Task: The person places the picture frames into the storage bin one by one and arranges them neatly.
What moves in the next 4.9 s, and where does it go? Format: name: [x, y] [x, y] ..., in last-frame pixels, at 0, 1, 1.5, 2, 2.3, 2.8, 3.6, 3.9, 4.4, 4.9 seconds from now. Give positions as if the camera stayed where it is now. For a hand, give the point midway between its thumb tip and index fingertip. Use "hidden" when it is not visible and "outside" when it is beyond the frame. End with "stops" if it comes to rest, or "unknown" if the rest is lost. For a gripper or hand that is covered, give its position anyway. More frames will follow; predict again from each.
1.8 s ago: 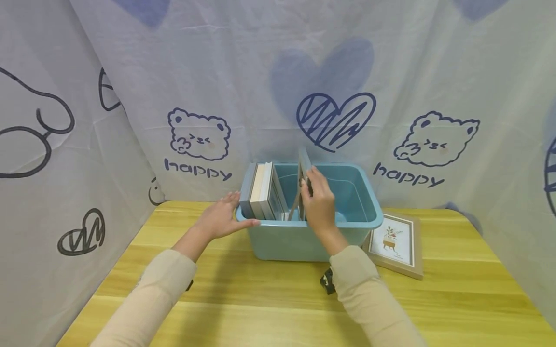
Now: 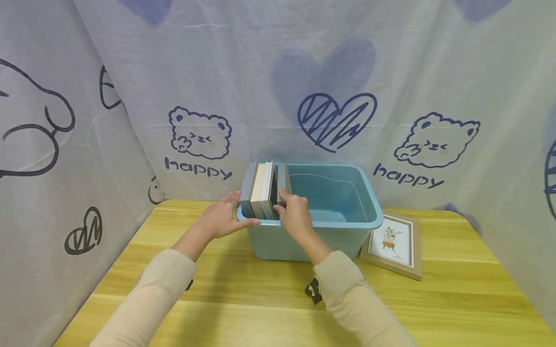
right hand: [275, 194] [288, 188] [303, 196] [323, 205] [340, 207] [375, 211] [390, 246] [385, 263] [387, 267] [388, 268]

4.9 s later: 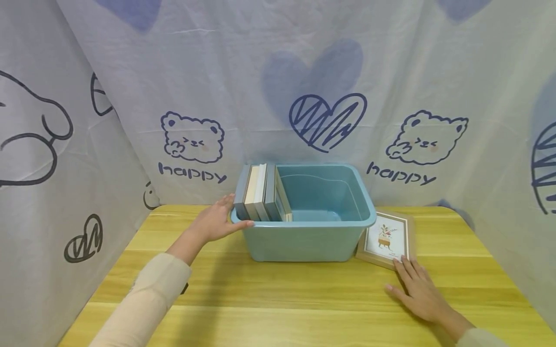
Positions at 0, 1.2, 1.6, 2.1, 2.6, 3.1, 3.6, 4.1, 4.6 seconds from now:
wooden picture frame with deer print: [387, 239] [393, 247] [398, 251] [407, 259] [415, 265] [424, 269] [430, 272] [434, 275] [436, 275]
right hand: [383, 266] [403, 272] [413, 273] [429, 273] [441, 273] [458, 272] [460, 269] stops

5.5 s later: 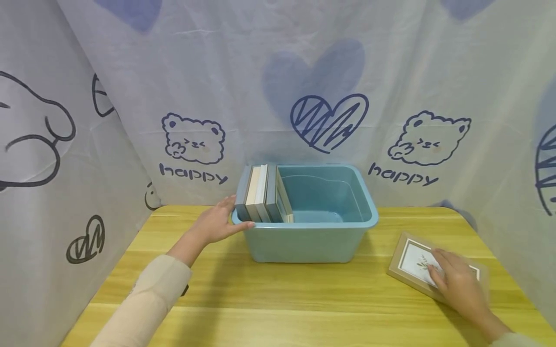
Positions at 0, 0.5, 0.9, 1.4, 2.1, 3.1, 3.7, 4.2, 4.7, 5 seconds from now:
wooden picture frame with deer print: [437, 276] [437, 276] [437, 276] [441, 276] [443, 275] [453, 276] [467, 267] [461, 259] [464, 252] [458, 248]
right hand: [420, 254] [391, 258] [383, 260] [379, 259] [382, 264] [396, 249] [419, 234] [430, 224] [440, 215] [447, 206]

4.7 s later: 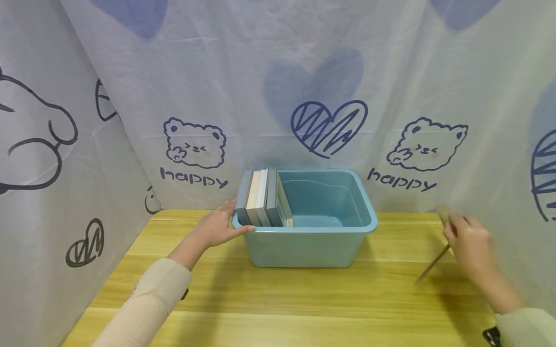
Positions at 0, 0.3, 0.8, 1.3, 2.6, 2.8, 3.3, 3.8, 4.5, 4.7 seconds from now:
wooden picture frame with deer print: [462, 255] [457, 252] [441, 244] [442, 229] [439, 196] [436, 188] [419, 176] [383, 170] [341, 168] [335, 173]
right hand: [439, 219] [445, 210] [450, 207] [458, 201] [460, 167] [456, 161] [438, 146] [402, 137] [353, 147] [345, 153]

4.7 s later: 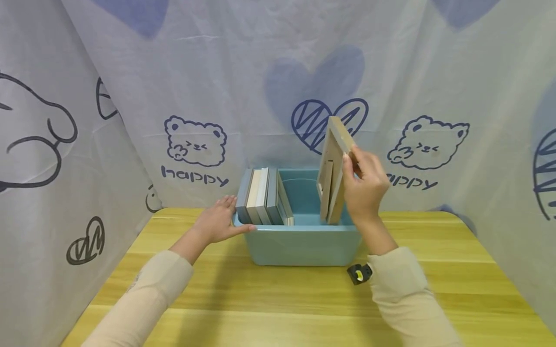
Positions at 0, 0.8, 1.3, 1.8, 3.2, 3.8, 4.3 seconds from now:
wooden picture frame with deer print: [334, 171] [322, 186] [314, 190] [304, 191] [285, 195] stops
right hand: [345, 151] [327, 171] [317, 182] [299, 187] [279, 208] [280, 204] unknown

